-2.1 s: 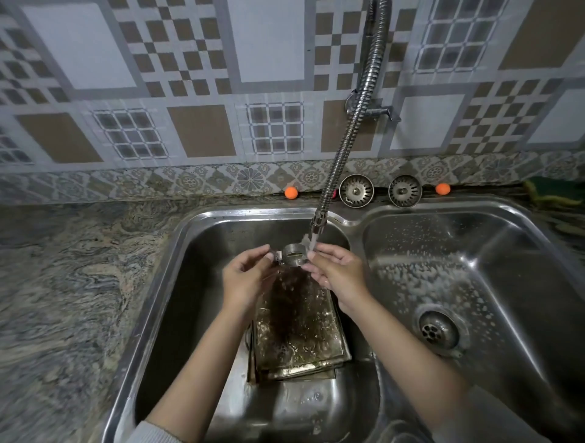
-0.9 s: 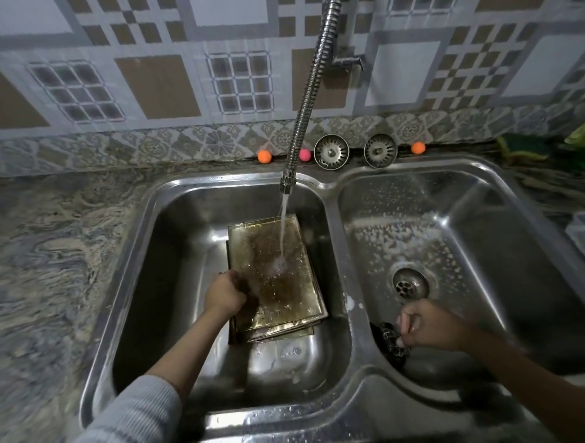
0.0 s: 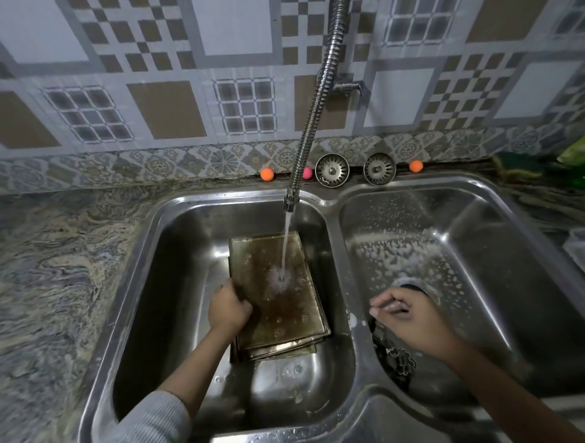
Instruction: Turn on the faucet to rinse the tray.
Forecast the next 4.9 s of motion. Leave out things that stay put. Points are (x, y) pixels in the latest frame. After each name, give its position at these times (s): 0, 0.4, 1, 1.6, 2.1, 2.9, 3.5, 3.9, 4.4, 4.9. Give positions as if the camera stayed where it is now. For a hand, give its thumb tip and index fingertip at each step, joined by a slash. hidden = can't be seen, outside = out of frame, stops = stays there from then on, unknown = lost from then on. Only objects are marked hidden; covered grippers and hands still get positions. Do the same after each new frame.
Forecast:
tarnished metal baking tray: (277, 290) (267, 272) (288, 263) (316, 263) (290, 259) (282, 261) (267, 261) (276, 261) (294, 247) (311, 273)
left hand: (244, 304)/(242, 290) (239, 284)/(242, 247) (241, 266)/(243, 249) (268, 262)/(268, 248) (249, 259)/(247, 246) (231, 267)/(228, 256) (256, 243)/(266, 234) (242, 266)/(235, 240) (255, 252)/(249, 228) (264, 267)/(261, 243)
right hand: (371, 314)/(372, 310) (292, 289)/(287, 275) (263, 267)/(259, 234) (273, 247)/(273, 218) (272, 288)/(260, 252) (324, 257)/(315, 239) (281, 275)/(278, 256) (294, 257)/(292, 230) (299, 253)/(299, 216) (311, 230)/(321, 206)

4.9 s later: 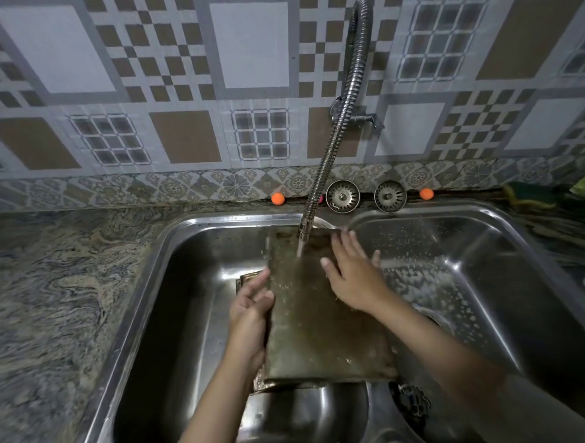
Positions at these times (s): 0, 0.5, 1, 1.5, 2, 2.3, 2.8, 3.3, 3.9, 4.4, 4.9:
tarnished metal baking tray: (324, 306) (335, 308) (345, 309) (336, 307) (328, 289) (431, 251) (426, 296) (432, 313) stops
tarnished metal baking tray: (251, 285) (251, 285) (251, 285) (251, 285) (251, 285) (251, 285) (291, 326) (291, 323) (303, 306) (293, 296) (323, 275)
left hand: (274, 296)/(272, 271) (286, 296)/(285, 271) (295, 296)/(295, 271) (285, 296)/(285, 271) (272, 290)/(273, 272) (276, 318)/(274, 312) (254, 341)/(256, 334) (253, 339)/(249, 316) (277, 292)/(277, 268) (243, 286)/(246, 264) (279, 265)/(280, 243)
right hand: (322, 258)/(332, 234) (317, 255)/(324, 232) (301, 268)/(306, 239) (293, 292)/(286, 259) (367, 285)/(362, 255) (452, 253)/(446, 219) (422, 326)/(411, 295) (391, 324)/(391, 300) (323, 304)/(317, 278) (262, 273)/(268, 243) (291, 283)/(284, 249)

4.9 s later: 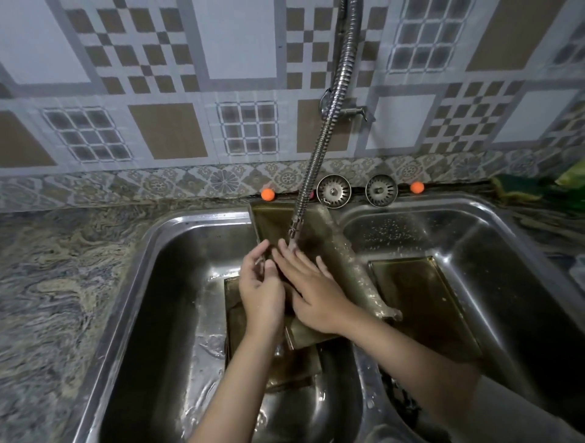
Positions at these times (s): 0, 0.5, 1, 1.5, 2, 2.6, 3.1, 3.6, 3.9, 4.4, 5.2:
tarnished metal baking tray: (315, 274) (297, 289) (335, 302) (291, 286) (321, 280) (291, 284) (326, 282) (315, 280) (291, 291) (279, 285) (328, 295)
left hand: (270, 263)/(271, 241) (252, 276)/(253, 254) (280, 281)/(284, 259) (237, 271)/(240, 252) (281, 260)/(286, 248) (252, 276)/(253, 248) (288, 278)/(276, 251) (274, 278)/(261, 250) (251, 290)/(244, 259) (237, 286)/(232, 262) (287, 289)/(283, 259)
right hand: (282, 281)/(275, 246) (293, 288)/(290, 255) (312, 253)/(322, 233) (334, 282)/(327, 257) (354, 262)/(350, 245) (291, 286)/(282, 261) (291, 278)/(288, 242) (277, 270)/(277, 236) (298, 264)/(307, 233) (297, 273)/(300, 239) (279, 271)/(275, 242)

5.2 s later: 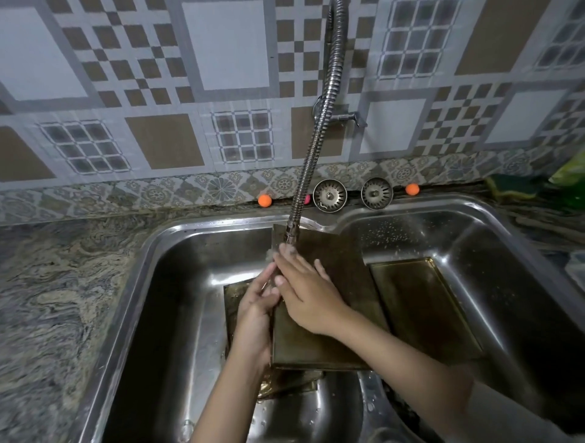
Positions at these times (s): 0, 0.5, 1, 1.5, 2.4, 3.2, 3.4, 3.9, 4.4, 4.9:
tarnished metal baking tray: (324, 299) (314, 289) (327, 283) (415, 237) (418, 309) (427, 317) stops
tarnished metal baking tray: (261, 338) (261, 338) (261, 338) (261, 338) (274, 334) (284, 320) (290, 300) (328, 300) (318, 294) (297, 294)
left hand: (285, 294)/(280, 265) (268, 282)/(268, 253) (272, 289)/(269, 261) (271, 294)/(271, 283) (237, 347)/(236, 333) (236, 312)/(240, 291) (239, 282)/(243, 261) (274, 270)/(279, 250) (264, 272)/(270, 251) (246, 278)/(251, 258)
right hand: (277, 277)/(271, 247) (300, 276)/(298, 247) (383, 283)/(368, 268) (456, 238)/(458, 213) (377, 320)/(377, 308) (364, 290)/(361, 270) (331, 289)/(329, 262) (290, 267)/(291, 240) (284, 303)/(274, 266) (309, 313)/(294, 279)

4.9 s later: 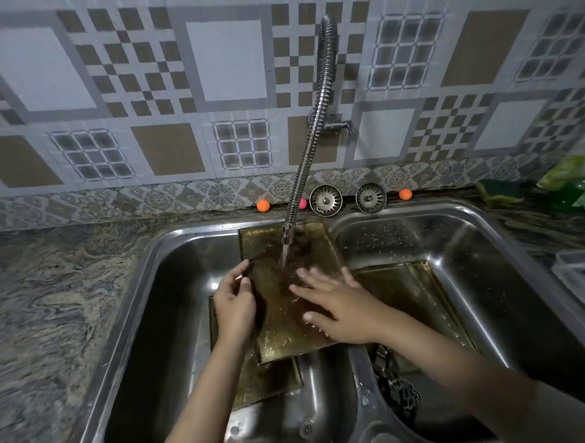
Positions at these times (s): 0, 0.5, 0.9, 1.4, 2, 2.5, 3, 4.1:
tarnished metal baking tray: (292, 290) (308, 291) (295, 304) (295, 300) (316, 285) (322, 301) (335, 323) (299, 285)
left hand: (245, 278)/(249, 259) (260, 284)/(266, 278) (275, 263)/(285, 249) (262, 305)/(259, 265) (282, 286)/(270, 259) (282, 301)/(273, 268) (293, 311)/(291, 278) (254, 292)/(246, 266)
right hand: (305, 311)/(291, 279) (342, 266)/(334, 244) (291, 287)/(296, 257) (301, 275)/(300, 249) (323, 253)/(336, 227) (305, 257)/(316, 233) (305, 248)/(313, 227) (341, 283)/(339, 256)

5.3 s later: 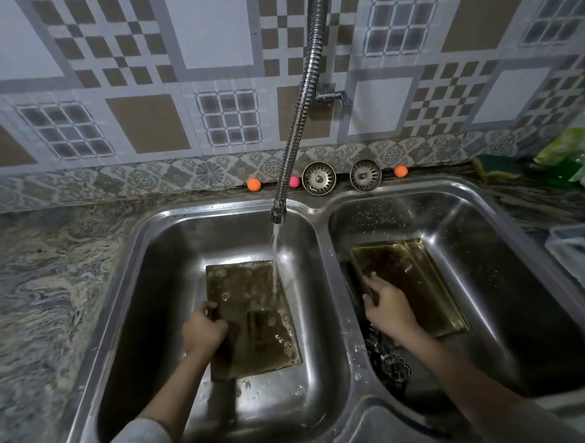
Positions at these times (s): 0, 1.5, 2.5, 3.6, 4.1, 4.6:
tarnished metal baking tray: (370, 288) (411, 293) stops
tarnished metal baking tray: (251, 319) (304, 286) (278, 284) (293, 285) (234, 282) (296, 281)
left hand: (221, 324)/(220, 307) (256, 274)/(258, 252) (244, 276)/(241, 254) (265, 262)/(265, 245) (241, 262)/(240, 238) (264, 268)/(259, 246)
right hand: (364, 296)/(363, 274) (262, 286)/(255, 251) (291, 276)/(300, 240) (332, 261)/(319, 241) (265, 302)/(251, 272) (311, 235)/(319, 207)

